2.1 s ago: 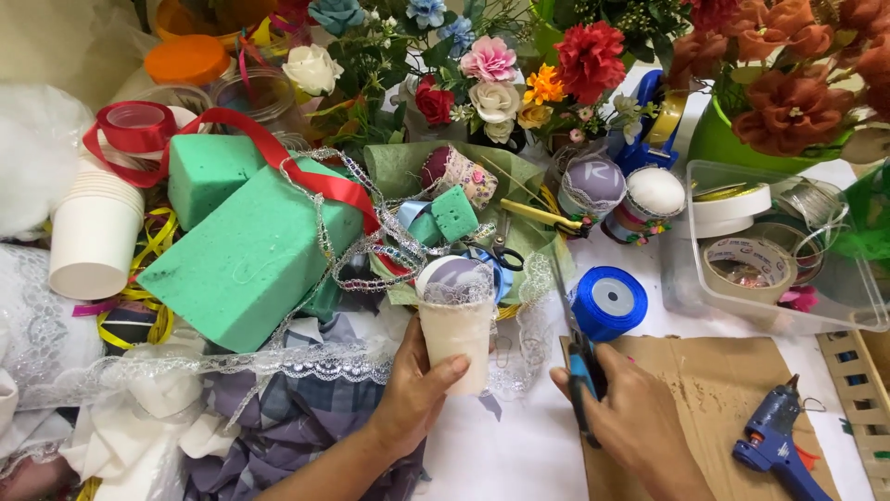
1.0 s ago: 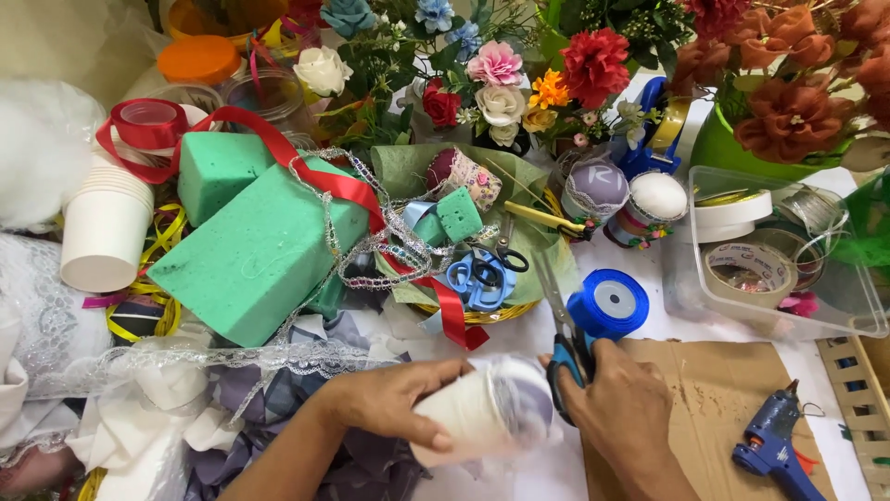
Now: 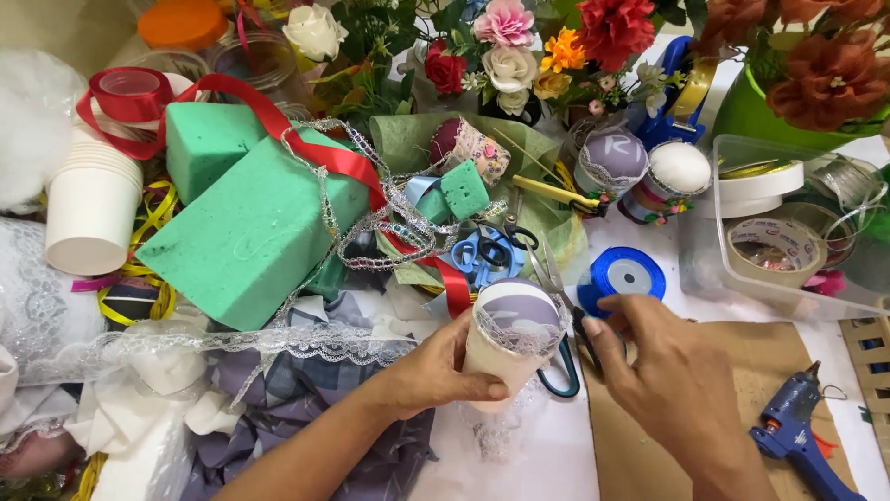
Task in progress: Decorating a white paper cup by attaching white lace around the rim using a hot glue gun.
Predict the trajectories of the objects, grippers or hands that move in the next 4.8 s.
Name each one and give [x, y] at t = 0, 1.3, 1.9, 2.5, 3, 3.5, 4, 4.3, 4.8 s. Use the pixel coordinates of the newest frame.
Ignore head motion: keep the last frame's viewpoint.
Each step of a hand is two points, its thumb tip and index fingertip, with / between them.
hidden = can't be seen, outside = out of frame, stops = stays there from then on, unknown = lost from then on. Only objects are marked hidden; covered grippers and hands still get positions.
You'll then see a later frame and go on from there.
white paper cup with purple fabric top and lace rim: [510, 341] [516, 322] [495, 317] [516, 334] [533, 363] [524, 339] [516, 329] [527, 344] [525, 343]
left hand: [504, 391]/[519, 312] [528, 372]/[504, 279] [509, 370]/[498, 284] [522, 386]/[499, 294] [532, 402]/[521, 318] [531, 388]/[511, 303] [529, 375]/[490, 303] [545, 381]/[499, 313] [541, 374]/[499, 310]
right hand: [592, 327]/[605, 309] [546, 359]/[534, 300] [564, 360]/[564, 357] [577, 329]/[565, 332] [581, 333]/[575, 337] [605, 338]/[580, 320] [570, 360]/[578, 358] [592, 344]/[581, 342] [544, 351]/[570, 362]

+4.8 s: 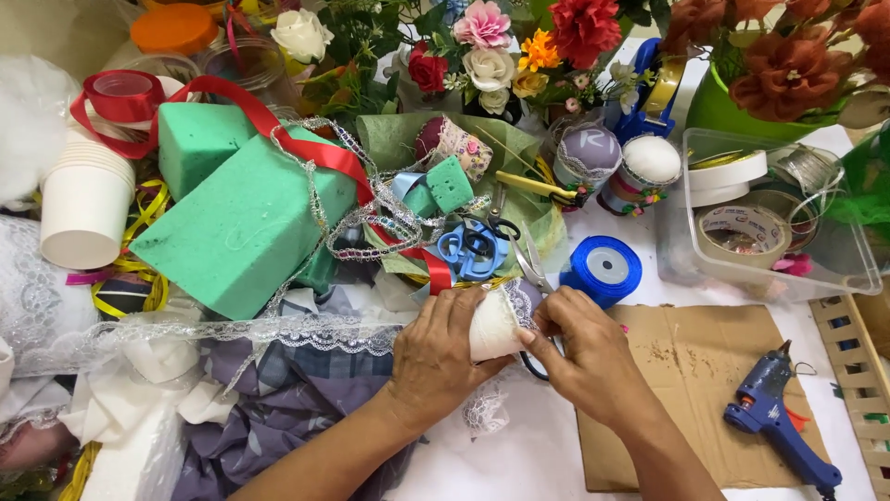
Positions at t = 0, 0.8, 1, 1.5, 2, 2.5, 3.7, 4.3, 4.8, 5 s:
white paper cup with purple fabric top and lace rim: [503, 321] [507, 326] [507, 326] [504, 323] [512, 329] [515, 329] [505, 313] [509, 336] [518, 336] [520, 335]
left hand: [519, 351]/[478, 292] [533, 363]/[490, 295] [531, 361]/[489, 293] [522, 371]/[483, 285] [516, 369]/[499, 295] [518, 361]/[502, 296] [506, 347]/[478, 277] [531, 383]/[499, 296] [526, 375]/[500, 296] [524, 369]/[500, 297]
right hand: [521, 328]/[546, 338] [542, 329]/[559, 345] [541, 327]/[559, 343] [518, 336]/[556, 346] [541, 340]/[568, 352] [551, 344]/[571, 350] [535, 330]/[552, 330] [522, 344]/[570, 357] [546, 340]/[573, 353] [549, 340]/[585, 352]

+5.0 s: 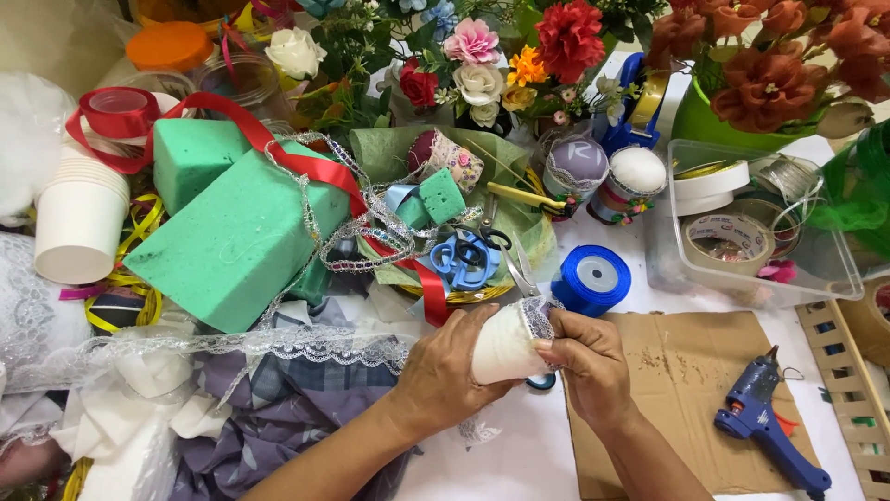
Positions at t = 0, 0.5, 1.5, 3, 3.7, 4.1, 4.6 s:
white paper cup with purple fabric top and lace rim: [512, 342] [513, 342] [506, 332] [513, 346] [506, 345] [490, 324] [465, 327]
left hand: [516, 376]/[491, 304] [511, 372]/[490, 305] [514, 357]/[484, 298] [530, 397]/[492, 312] [503, 382]/[493, 310] [461, 339]/[491, 296] [423, 303]/[500, 328]
right hand: [540, 346]/[575, 358] [542, 349]/[579, 358] [524, 346]/[559, 359] [541, 357]/[572, 361] [551, 342]/[572, 367] [578, 334]/[569, 289] [530, 344]/[524, 289]

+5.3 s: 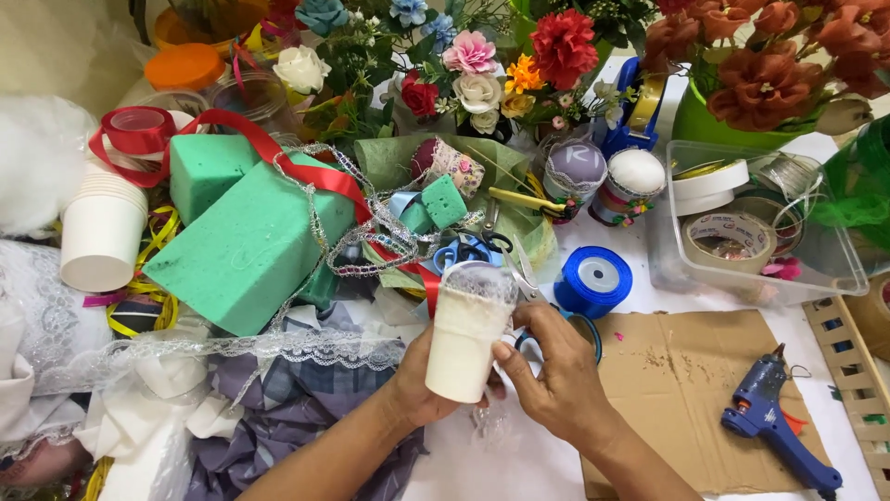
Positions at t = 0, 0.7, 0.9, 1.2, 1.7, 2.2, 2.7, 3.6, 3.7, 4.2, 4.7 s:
white paper cup with purple fabric top and lace rim: [467, 331] [478, 302] [490, 311] [488, 309] [484, 306] [486, 305] [473, 314] [481, 335] [481, 335] [484, 329] [489, 337]
left hand: [450, 310]/[503, 329] [500, 345]/[471, 292] [512, 361]/[477, 295] [508, 349]/[474, 295] [504, 342]/[463, 291] [477, 332]/[467, 295] [462, 323]/[462, 284] [476, 324]/[492, 312] [475, 323]/[491, 311] [479, 321]/[489, 309] [481, 322]/[496, 320]
right hand: [504, 343]/[511, 329] [539, 321]/[537, 333] [517, 330]/[533, 348] [518, 330]/[531, 357] [494, 347]/[505, 367] [468, 347]/[474, 355] [511, 328]/[517, 335] [503, 312]/[517, 312] [507, 315]/[518, 318] [537, 340]/[530, 343] [552, 361]/[549, 357]

